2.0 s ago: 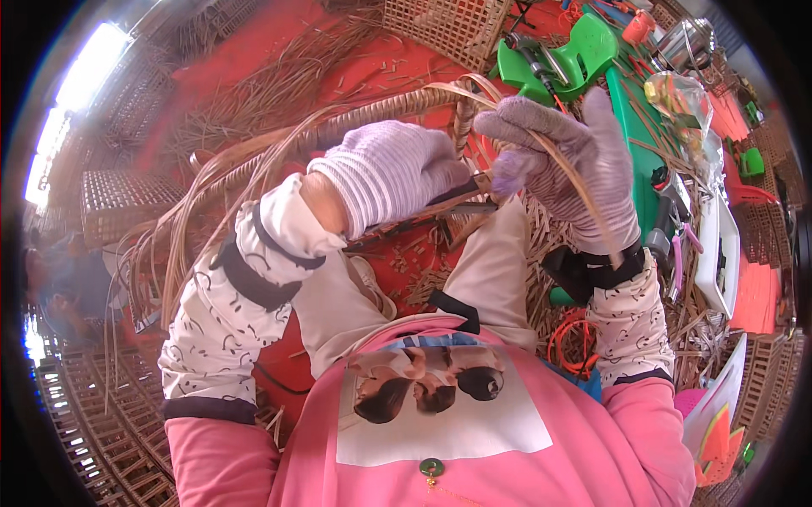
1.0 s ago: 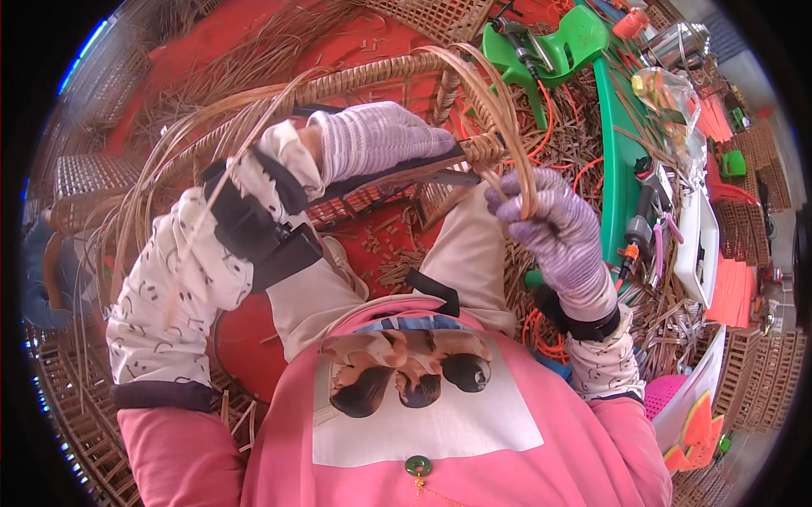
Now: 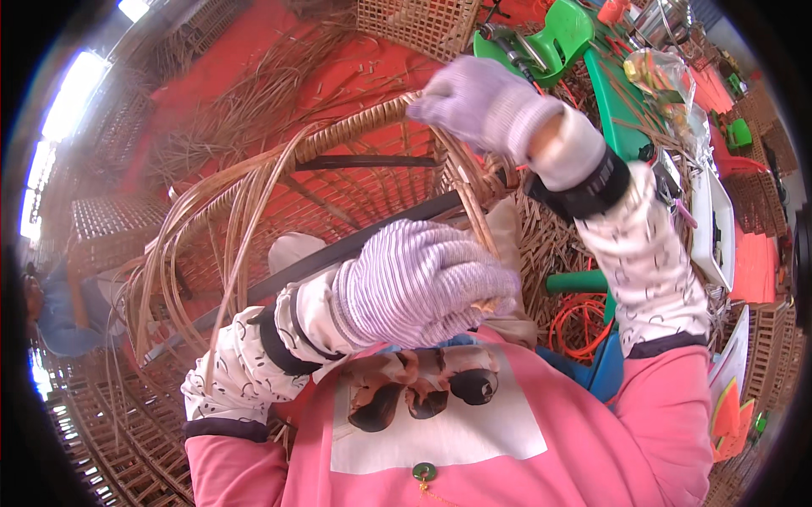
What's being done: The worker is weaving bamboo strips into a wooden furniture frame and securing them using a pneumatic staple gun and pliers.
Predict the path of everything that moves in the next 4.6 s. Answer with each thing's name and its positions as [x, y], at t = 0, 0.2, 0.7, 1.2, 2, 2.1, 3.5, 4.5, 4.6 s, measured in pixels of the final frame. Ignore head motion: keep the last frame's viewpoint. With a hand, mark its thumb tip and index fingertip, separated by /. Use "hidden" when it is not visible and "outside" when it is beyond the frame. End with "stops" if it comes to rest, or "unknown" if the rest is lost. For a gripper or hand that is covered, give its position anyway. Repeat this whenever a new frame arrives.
woven furniture frame with dark bars: [311, 203] [314, 196] [286, 187] [379, 184] [327, 193] [325, 195] [310, 203] [337, 197] [339, 199]
bunch of bamboo weaving strips: [467, 196] [464, 193] [447, 131] [429, 111] [464, 213] [462, 212] [391, 199] [431, 131] [433, 133]
left hand: [486, 297]/[501, 277] [481, 280]/[493, 262] [462, 208]/[469, 198] [387, 83]/[417, 78] [489, 301]/[501, 283] [486, 302]/[498, 283] [351, 304]/[355, 311] [432, 174]/[426, 183] [434, 177]/[430, 181]
right hand: [415, 102]/[434, 99] [403, 108]/[430, 106] [411, 94]/[405, 84] [457, 154]/[453, 128] [464, 184]/[453, 147] [466, 185]/[452, 146] [490, 152]/[471, 126] [455, 181]/[444, 162] [457, 181]/[444, 160]

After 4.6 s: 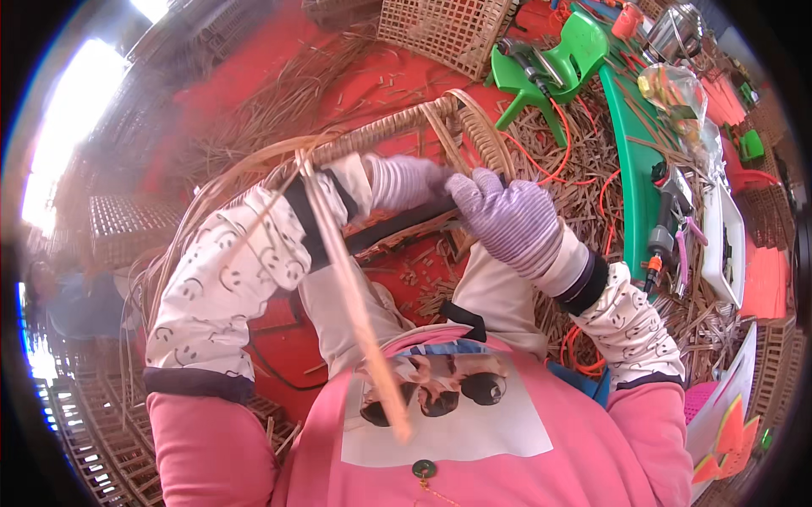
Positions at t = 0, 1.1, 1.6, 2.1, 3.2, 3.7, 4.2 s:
woven furniture frame with dark bars: [362, 213] [357, 198] [340, 180] [266, 246] [315, 213] [350, 180] [354, 175]
bunch of bamboo weaving strips: [453, 152] [463, 171] [470, 172] [470, 165] [451, 180] [430, 156] [419, 156]
left hand: [453, 194]/[448, 198] [457, 191]/[439, 190] [453, 234]/[454, 221] [482, 241]/[471, 218] [451, 200]/[443, 191] [452, 187]/[459, 180] [447, 187]/[446, 187]
right hand: [475, 200]/[463, 179] [475, 226]/[474, 174] [485, 239]/[502, 219] [499, 212]/[497, 187] [475, 264]/[484, 229] [463, 230]/[487, 202] [450, 226]/[471, 211]

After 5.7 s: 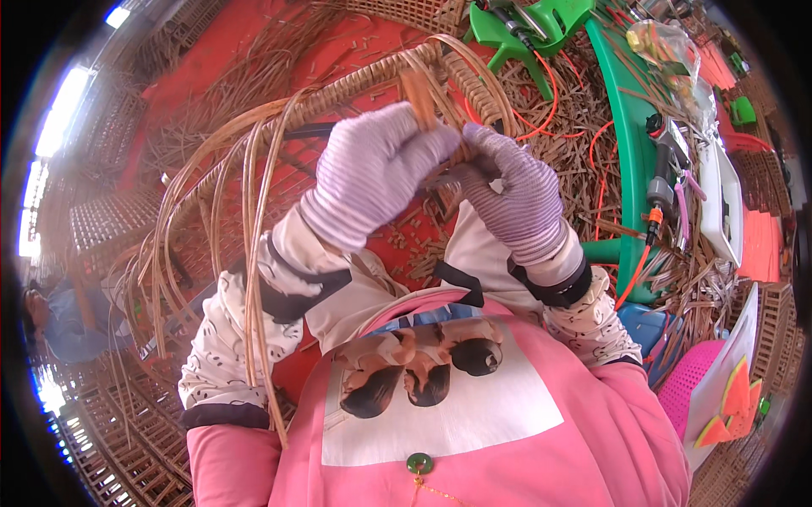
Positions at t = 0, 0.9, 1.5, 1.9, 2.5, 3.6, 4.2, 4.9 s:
woven furniture frame with dark bars: [298, 171] [291, 191] [293, 190] [298, 187] [262, 186] [276, 200] [301, 160] [303, 179]
bunch of bamboo weaving strips: [429, 112] [438, 159] [443, 165] [448, 162] [432, 106] [434, 85] [458, 131] [448, 152]
left hand: [446, 140]/[438, 136] [461, 232]/[457, 211] [459, 239]/[460, 225] [476, 236]/[473, 220] [401, 151]/[391, 159] [459, 168]/[420, 165] [436, 133]/[428, 131] [429, 148]/[431, 142]
right hand: [460, 168]/[471, 134] [461, 159]/[416, 137] [486, 161]/[411, 122] [467, 163]/[423, 131] [463, 165]/[453, 141] [466, 157]/[463, 144] [449, 154]/[428, 110] [458, 166]/[449, 139]

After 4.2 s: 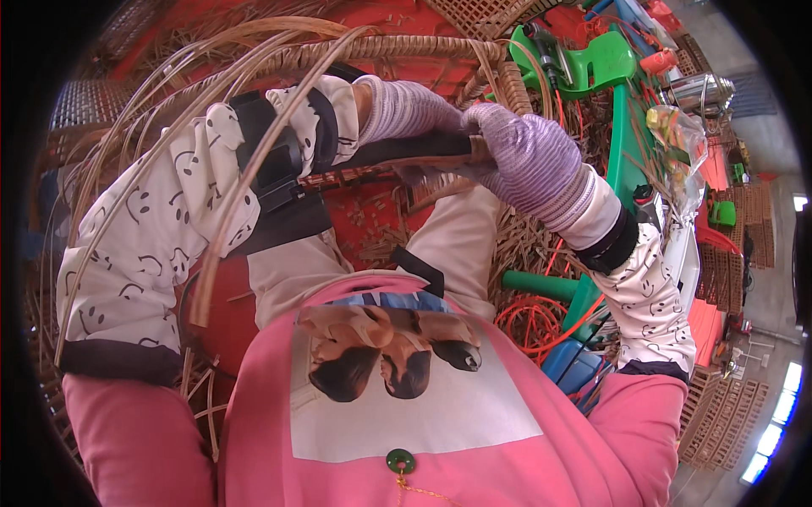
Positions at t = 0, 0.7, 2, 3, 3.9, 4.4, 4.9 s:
woven furniture frame with dark bars: [330, 114] [328, 132] [335, 134] [359, 124] [404, 111] [397, 112] [417, 115]
bunch of bamboo weaving strips: [480, 146] [466, 160] [458, 180] [467, 172] [452, 159] [460, 158] [443, 154]
pink-handled pliers: hidden hidden hidden hidden [641, 268] [638, 309] [638, 303]
left hand: [459, 139]/[450, 134] [453, 151]/[454, 145] [438, 196]/[442, 174] [441, 187]/[433, 176] [436, 175]/[431, 158] [439, 171]/[441, 155] [422, 162]/[425, 151]
right hand: [465, 162]/[467, 119] [469, 175]/[472, 150] [469, 196]/[472, 158] [465, 192]/[471, 157] [635, 277]/[636, 285] [636, 315]/[635, 323] [631, 304]/[631, 310]

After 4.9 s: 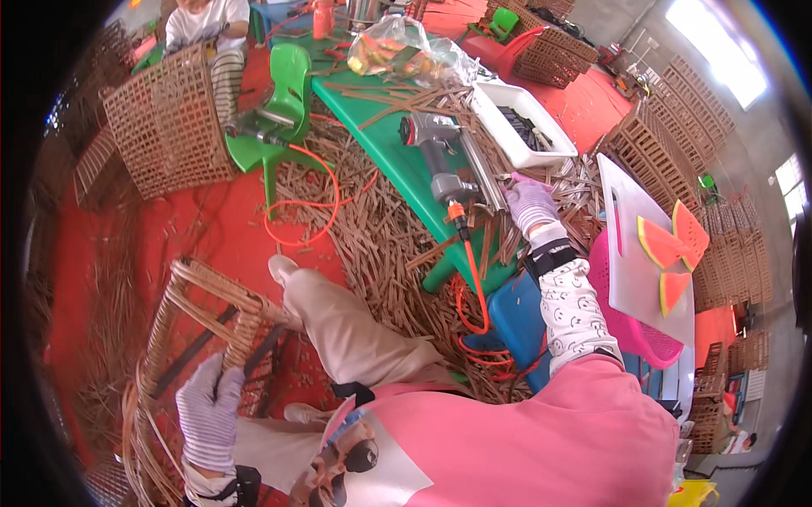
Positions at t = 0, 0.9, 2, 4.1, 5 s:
woven furniture frame with dark bars: [197, 355] [215, 361] [173, 403] [168, 401] [166, 397]
bunch of bamboo weaving strips: [237, 349] [224, 345] [232, 331] stops
thin metal prying tool with red handle: hidden hidden [295, 365] [280, 375] [280, 372]
left hand: [233, 374]/[230, 360] [219, 362]/[218, 348] [242, 366]/[229, 335] [232, 365]/[219, 336] [249, 359]/[223, 338]
right hand: [513, 187]/[519, 189] [550, 287]/[562, 281] [321, 374]/[277, 343] [282, 372]/[284, 397] [282, 372]/[283, 392]

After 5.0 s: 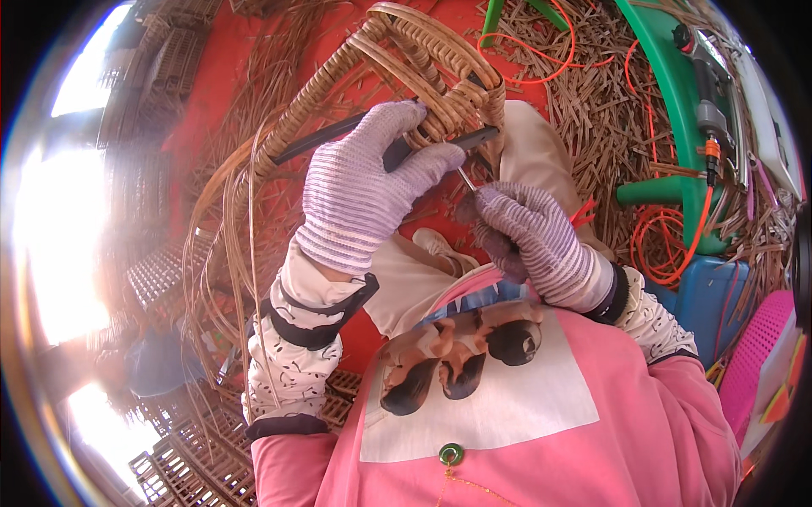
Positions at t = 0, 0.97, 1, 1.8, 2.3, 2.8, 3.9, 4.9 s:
woven furniture frame with dark bars: [294, 171] [309, 176] [307, 183] [301, 200] [306, 204] [314, 195] [292, 218] [337, 188]
bunch of bamboo weaving strips: [435, 119] [452, 111] [449, 114] [438, 125] [463, 181] [465, 185] [439, 122] [418, 104]
left hand: [445, 158]/[416, 121] [442, 145]/[419, 122] [444, 145]/[422, 121] [449, 150]/[409, 130] [431, 166]/[422, 122] [450, 208]/[464, 182] [375, 149]/[374, 144] [405, 141]/[411, 127]
right hand: [482, 193]/[465, 218] [745, 237]/[758, 218] [740, 218]/[754, 192] [457, 151]/[418, 115] [442, 141]/[431, 118] [457, 135]/[422, 109] [462, 142]/[444, 107] [464, 143]/[438, 116]

